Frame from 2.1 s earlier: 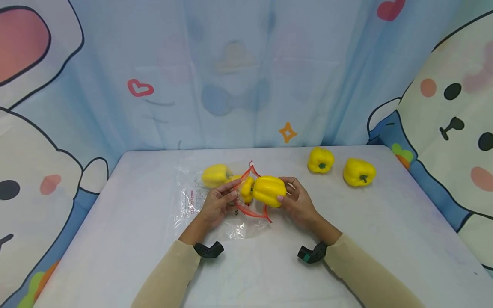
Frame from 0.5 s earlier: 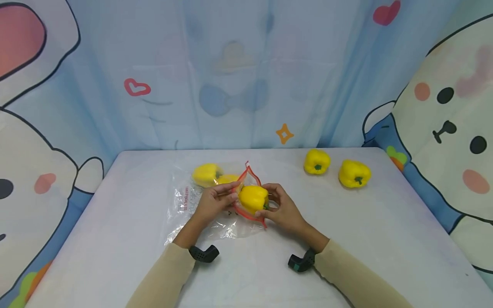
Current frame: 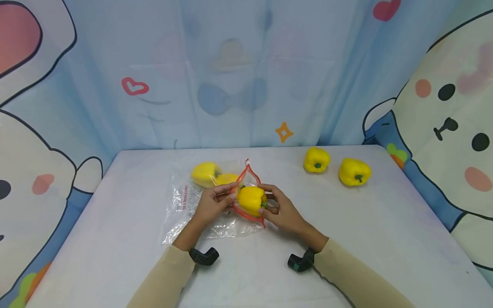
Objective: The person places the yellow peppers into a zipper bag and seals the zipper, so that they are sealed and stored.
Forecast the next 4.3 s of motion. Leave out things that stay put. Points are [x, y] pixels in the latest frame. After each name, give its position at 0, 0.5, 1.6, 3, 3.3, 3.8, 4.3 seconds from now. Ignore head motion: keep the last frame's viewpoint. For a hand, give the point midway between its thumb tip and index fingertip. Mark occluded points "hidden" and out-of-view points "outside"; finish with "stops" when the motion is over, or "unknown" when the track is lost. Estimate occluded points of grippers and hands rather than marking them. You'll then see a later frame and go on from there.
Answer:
yellow bell pepper: [251, 200] [250, 199] [249, 193] [242, 188] stops
right hand: [271, 196] [270, 197] [268, 191] [262, 191] [260, 191] [272, 182] [364, 157]

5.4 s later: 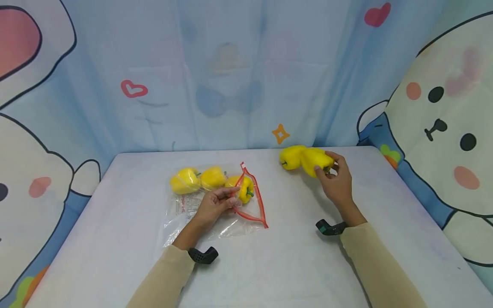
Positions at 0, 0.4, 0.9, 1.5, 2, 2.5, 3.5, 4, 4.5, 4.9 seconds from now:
yellow bell pepper: [317, 162] [308, 163] [279, 185] [265, 197] [260, 203] [256, 207] [248, 205] [247, 205] [243, 207] [243, 208]
right hand: [334, 158] [325, 159] [302, 176] [286, 187] [280, 191] [277, 196] [270, 201] [268, 200] stops

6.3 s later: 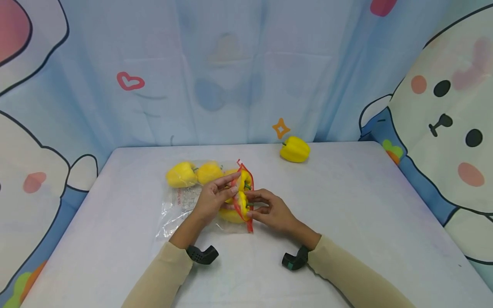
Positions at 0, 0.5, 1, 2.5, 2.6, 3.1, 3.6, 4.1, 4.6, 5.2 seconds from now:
yellow bell pepper: [236, 208] [235, 208] [233, 210] [228, 215] stops
yellow bell pepper: [295, 150] [295, 150] [295, 150] [296, 150] [295, 150] [298, 160] [290, 177] [275, 194] [270, 200] [266, 201]
right hand: [260, 202] [259, 203] [262, 199] [313, 144] [313, 145] [318, 153] [310, 169] [293, 183] [286, 192] [283, 194]

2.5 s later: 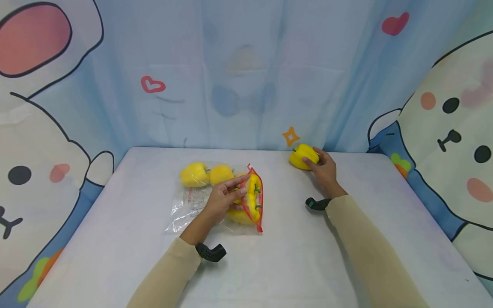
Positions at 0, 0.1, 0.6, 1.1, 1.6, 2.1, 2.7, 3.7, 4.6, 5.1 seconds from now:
yellow bell pepper: [304, 157] [304, 157] [307, 167] [299, 183] [284, 198] [278, 204] [275, 204] [271, 202] [269, 198] [265, 203]
right hand: [321, 152] [322, 153] [327, 161] [318, 176] [301, 188] [294, 197] [291, 199] [285, 197] [289, 193] [283, 199]

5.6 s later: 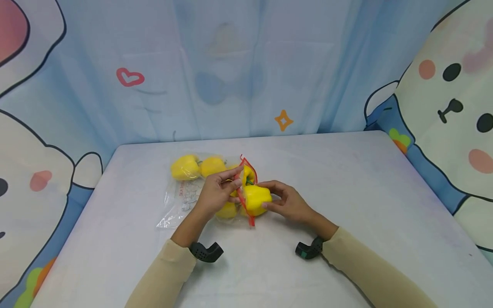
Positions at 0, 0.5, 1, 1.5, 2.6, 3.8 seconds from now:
yellow bell pepper: [256, 199] [255, 198] [254, 198] [247, 204] [243, 205] [241, 208]
left hand: [256, 174] [257, 174] [257, 174] [259, 176] [262, 178] [265, 182]

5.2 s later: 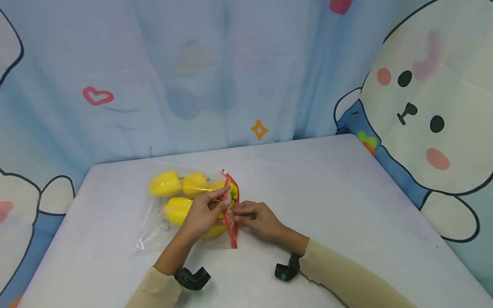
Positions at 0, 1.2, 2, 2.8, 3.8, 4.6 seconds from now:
left hand: [244, 192] [244, 191] [241, 159] [243, 165] [243, 161] [245, 160]
right hand: [246, 213] [254, 201] [255, 202] [256, 203] [258, 178] [243, 164]

